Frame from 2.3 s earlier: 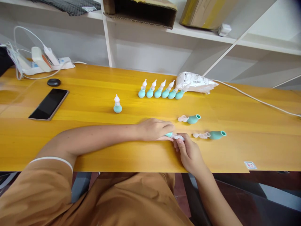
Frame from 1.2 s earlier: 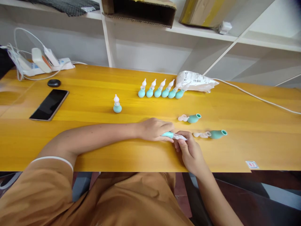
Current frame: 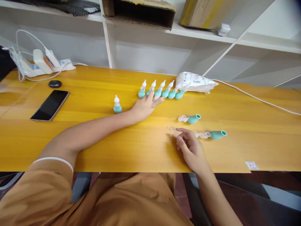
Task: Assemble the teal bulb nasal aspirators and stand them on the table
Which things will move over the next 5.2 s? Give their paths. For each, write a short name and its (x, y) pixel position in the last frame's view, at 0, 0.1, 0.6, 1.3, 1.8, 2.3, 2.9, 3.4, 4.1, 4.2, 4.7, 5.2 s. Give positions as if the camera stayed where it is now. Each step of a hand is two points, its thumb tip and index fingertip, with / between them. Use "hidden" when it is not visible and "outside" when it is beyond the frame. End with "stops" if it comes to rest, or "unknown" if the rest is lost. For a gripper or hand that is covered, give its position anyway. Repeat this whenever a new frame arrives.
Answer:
white nozzle tip: (174, 135) (174, 135) (174, 135) (178, 135) (181, 136) (175, 136) (176, 136) (176, 137) (176, 137) (175, 137) (177, 136) (177, 135)
left hand: (153, 103)/(159, 101) (150, 103)/(157, 101) (152, 114)/(156, 113) (173, 139)/(175, 142) (170, 139)/(171, 143) (171, 134)/(172, 134) (174, 134)/(172, 133) (178, 139)/(173, 133) (177, 143)/(172, 134) (177, 144)/(172, 135) (180, 138)/(175, 134) (179, 139)/(178, 132)
right hand: (178, 136)/(176, 131) (178, 136)/(175, 132) (179, 136)/(176, 135) (199, 137)/(196, 129) (188, 136)/(183, 131) (177, 137)/(177, 137) (180, 141)/(180, 140) (179, 142)/(179, 143) stops

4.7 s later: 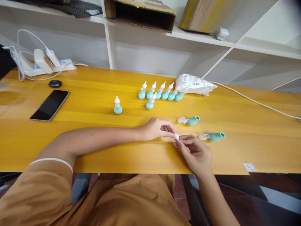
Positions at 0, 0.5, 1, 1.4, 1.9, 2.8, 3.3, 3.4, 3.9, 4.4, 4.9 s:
left hand: (179, 140)/(175, 135) (178, 140)/(177, 134) (178, 142)/(177, 138) (179, 143)/(176, 137) (177, 143)/(174, 140) (178, 137)/(177, 134) (177, 138)/(181, 138) (177, 139)/(181, 138) (178, 139)/(180, 138) (179, 138)/(177, 137) (178, 137)/(177, 137)

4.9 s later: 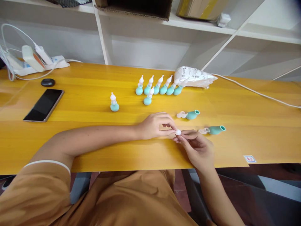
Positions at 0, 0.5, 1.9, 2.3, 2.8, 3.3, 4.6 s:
right hand: (180, 138)/(180, 139) (179, 138)/(180, 139) (180, 138)/(181, 138) (179, 137)/(181, 137) (181, 136)/(178, 129) (182, 136)/(179, 130) (183, 137)/(180, 132)

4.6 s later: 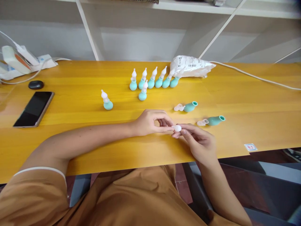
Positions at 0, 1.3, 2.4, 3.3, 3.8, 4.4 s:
white nozzle tip: (178, 128) (173, 130) (174, 131) (175, 129) (174, 131) (174, 134)
left hand: (175, 131)/(173, 128) (174, 141)/(168, 131) (172, 138)/(168, 129) (176, 135)/(169, 134) (176, 135)/(166, 140) (176, 138)/(167, 140)
right hand: (180, 131)/(177, 126) (178, 133)/(173, 129) (178, 134)/(172, 129) (179, 132)/(174, 127) (178, 133)/(171, 128) (177, 134)/(171, 131)

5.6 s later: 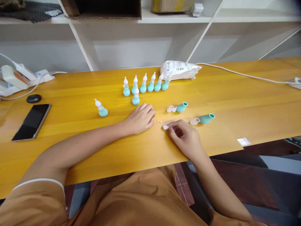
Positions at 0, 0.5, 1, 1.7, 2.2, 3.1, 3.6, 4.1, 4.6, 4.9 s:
clear plastic connector collar: (173, 109) (173, 109) (171, 109) (174, 112) (173, 112) (156, 134) (152, 139) stops
left hand: (152, 118)/(153, 118) (147, 123)/(150, 121) (153, 127)/(152, 128) (155, 128)/(153, 127) (154, 128)/(153, 128) (150, 134)/(145, 130) (148, 140)/(144, 141) (148, 143)/(146, 144) (149, 140)/(148, 140) (148, 141)/(148, 142)
right hand: (170, 128)/(167, 128) (171, 129)/(169, 123) (173, 110)/(169, 108) (207, 106)/(199, 105) (175, 115)/(178, 116) (155, 137)/(154, 135) (150, 141)/(147, 140) stops

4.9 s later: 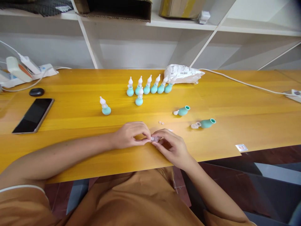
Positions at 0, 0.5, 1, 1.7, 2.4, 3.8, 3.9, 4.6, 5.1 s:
white nozzle tip: (171, 130) (171, 130) (171, 130) (171, 130) (171, 130) (171, 130) (169, 131) (159, 139) (155, 139)
clear plastic connector collar: (155, 139) (155, 139) (155, 138) (154, 139) (155, 139) (149, 141) (148, 140) (148, 136) (148, 134)
right hand: (154, 142)/(151, 139) (153, 142)/(151, 140) (154, 141)/(152, 139) (154, 142)/(153, 138) (154, 142)/(153, 139) (169, 137)/(171, 125) (167, 134)/(167, 129) (155, 143)/(159, 141) (157, 142)/(153, 139)

